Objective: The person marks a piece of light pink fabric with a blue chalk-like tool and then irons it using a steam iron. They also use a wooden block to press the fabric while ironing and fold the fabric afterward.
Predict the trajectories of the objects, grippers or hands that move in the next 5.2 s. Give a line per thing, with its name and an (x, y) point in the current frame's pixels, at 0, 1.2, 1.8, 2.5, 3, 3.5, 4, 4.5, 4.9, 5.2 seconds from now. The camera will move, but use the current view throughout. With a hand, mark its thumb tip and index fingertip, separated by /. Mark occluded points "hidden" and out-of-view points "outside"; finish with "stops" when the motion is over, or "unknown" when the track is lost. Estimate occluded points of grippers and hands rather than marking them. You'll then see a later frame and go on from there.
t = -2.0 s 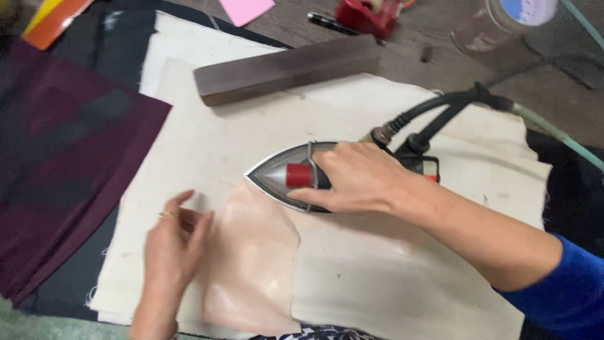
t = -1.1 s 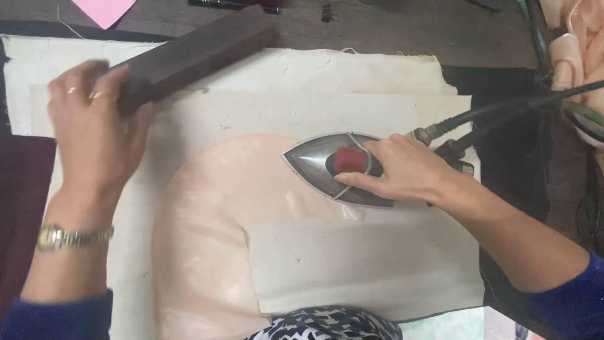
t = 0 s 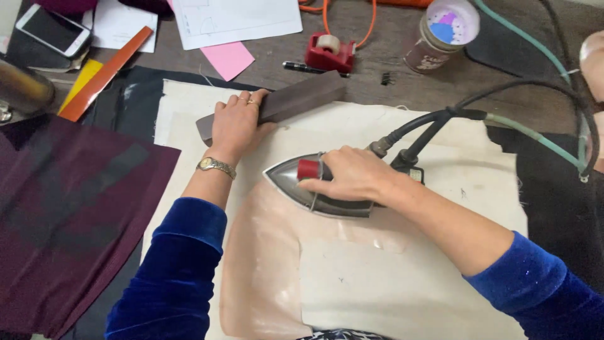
steam iron with red knob: (338, 185) (522, 253) (503, 219) (487, 173) (496, 176) (496, 176) (496, 176) (496, 176) (484, 178) (470, 165)
long dark wooden block: (271, 107) (370, 189) (367, 209) (344, 155) (239, 119) stops
curved light pink satin piece: (278, 227) (278, 227) (278, 227) (278, 227) (278, 227) (284, 208) (368, 208) (384, 207) (379, 209) (378, 208)
left hand: (271, 128)/(264, 92) (351, 193)/(373, 176) (350, 219)/(366, 194) (334, 173)/(344, 144) (214, 170)/(199, 155) (231, 279)/(233, 283) (332, 192)/(323, 203) (321, 186)/(312, 197) (290, 210)/(286, 216) (274, 204)/(273, 210)
right hand: (304, 178)/(333, 183) (520, 212)/(533, 248) (497, 180)/(507, 207) (498, 128)/(502, 157) (386, 190)/(385, 186) (368, 202)/(376, 201) (470, 249)/(466, 254) (559, 190)/(564, 189) (477, 135)/(482, 159) (447, 147)/(484, 166)

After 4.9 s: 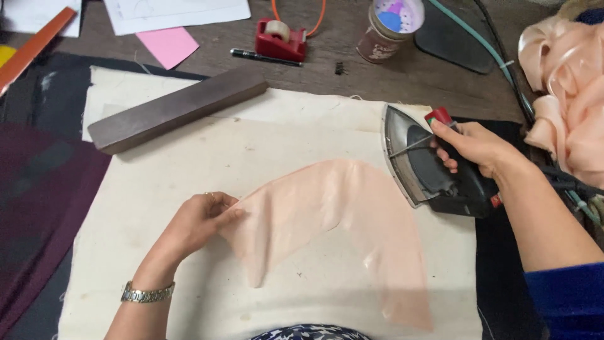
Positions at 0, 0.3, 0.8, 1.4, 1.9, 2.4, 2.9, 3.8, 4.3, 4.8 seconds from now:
steam iron with red knob: (437, 165) (422, 153) (341, 168) (320, 177) (245, 207) (241, 214) (233, 220) (308, 189) (370, 180) (273, 211)
left hand: (243, 208)/(240, 214) (227, 202)/(227, 208) (211, 214)/(208, 206) (155, 245)/(149, 239) (129, 272)/(130, 277) (127, 273)/(129, 280) (127, 273)/(128, 280) (127, 272)/(129, 277) (156, 243)/(156, 242) (134, 169)/(131, 168)
right hand: (429, 123)/(435, 147) (400, 135)/(435, 153) (318, 191)/(349, 177) (293, 190)/(329, 185) (219, 228)/(253, 212) (221, 243)/(248, 226) (210, 249)/(240, 228) (284, 213)/(316, 197) (349, 181)/(372, 176) (224, 247)/(271, 221)

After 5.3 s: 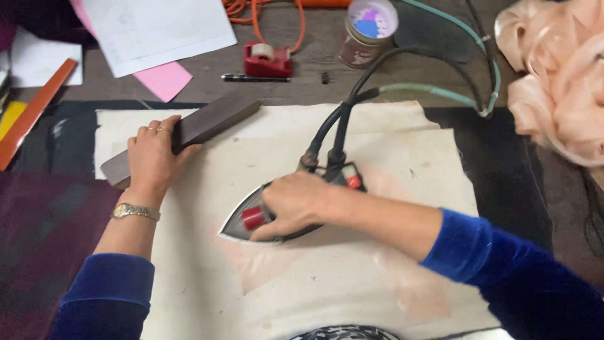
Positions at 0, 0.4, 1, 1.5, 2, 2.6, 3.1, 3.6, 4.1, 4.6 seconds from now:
steam iron with red knob: (286, 208) (368, 174) (410, 159) (431, 88) (434, 51) (447, 50) (440, 48) (442, 63) stops
long dark wooden block: (181, 138) (194, 147) (244, 230) (247, 235) (249, 240) (297, 190) (335, 185) (328, 195) (333, 192) (339, 189)
left hand: (196, 149)/(176, 119) (213, 158)/(190, 131) (248, 243)/(235, 215) unknown
right hand: (250, 240)/(286, 215) (341, 188)/(375, 173) (384, 138)/(409, 150) (425, 46)/(437, 63) (427, 30)/(447, 39) (483, 68)/(496, 49) (471, 69)/(481, 47) (484, 67)/(489, 46) (464, 79)/(489, 47) (463, 80)/(490, 51)

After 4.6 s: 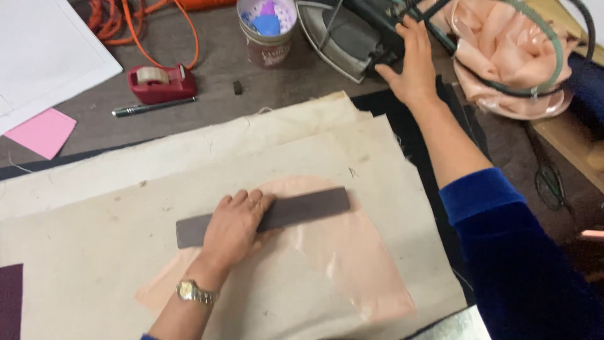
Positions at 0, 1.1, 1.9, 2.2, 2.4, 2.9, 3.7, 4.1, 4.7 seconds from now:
long dark wooden block: (263, 217) (87, 231) stops
curved light pink satin piece: (302, 227) (299, 214) (253, 239) (242, 248) (259, 250) (328, 325) (245, 294) (243, 289) (246, 286)
left hand: (276, 232)/(272, 198) (163, 292)/(137, 284) (166, 305)/(160, 285) (216, 320)/(224, 285) (258, 305)/(267, 273) outside/(251, 324) (193, 315)/(188, 309) (178, 300)/(174, 303) (163, 312)/(182, 303)
right hand: (379, 63)/(397, 27) (399, 287)/(407, 292) (228, 308)/(227, 304) (235, 335)/(222, 283) (267, 297)/(261, 266) (337, 275)/(334, 260) (296, 244)/(299, 249) (293, 248)/(307, 259) (298, 245)/(312, 255)

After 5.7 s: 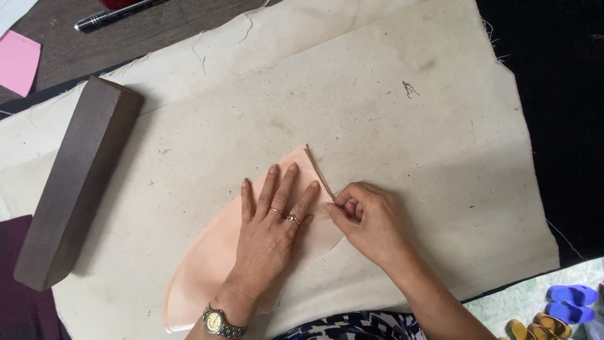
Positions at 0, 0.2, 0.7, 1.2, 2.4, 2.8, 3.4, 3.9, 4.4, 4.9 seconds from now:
left hand: (301, 216)/(314, 183) (296, 216)/(315, 184) (300, 206)/(311, 173) (306, 199)/(313, 163) (310, 192)/(312, 162) (319, 190)/(310, 164) (301, 193)/(311, 162) (300, 202)/(308, 174) stops
right hand: (327, 209)/(339, 213) (330, 204)/(341, 216) (327, 194)/(348, 211) (328, 193)/(346, 210) (333, 195)/(339, 205) (333, 196)/(340, 206) (333, 195)/(340, 205) (327, 191)/(347, 211) (316, 160)/(334, 173) (307, 158)/(328, 170)

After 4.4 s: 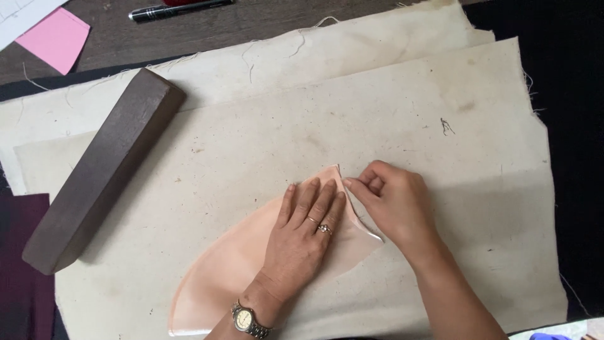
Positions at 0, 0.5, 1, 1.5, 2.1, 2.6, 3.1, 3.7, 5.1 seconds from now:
curved light pink satin piece: (266, 257) (263, 254) (260, 255) (270, 256) (247, 274) (240, 294) (227, 299) (230, 302) (247, 287)
left hand: (327, 222)/(341, 192) (325, 220)/(341, 193) (323, 218)/(336, 192) (278, 200)/(267, 199) (252, 221)/(249, 216) (222, 249)/(223, 240) (208, 259)/(208, 239) (212, 260)/(214, 242) (225, 262)/(237, 246)
right hand: (348, 181)/(366, 197) (339, 177)/(359, 193) (346, 168)/(360, 191) (352, 171)/(351, 188) (311, 203)/(312, 177) (300, 233)/(290, 214) (281, 269)/(281, 252) (283, 272)/(282, 254) (305, 261)/(306, 257)

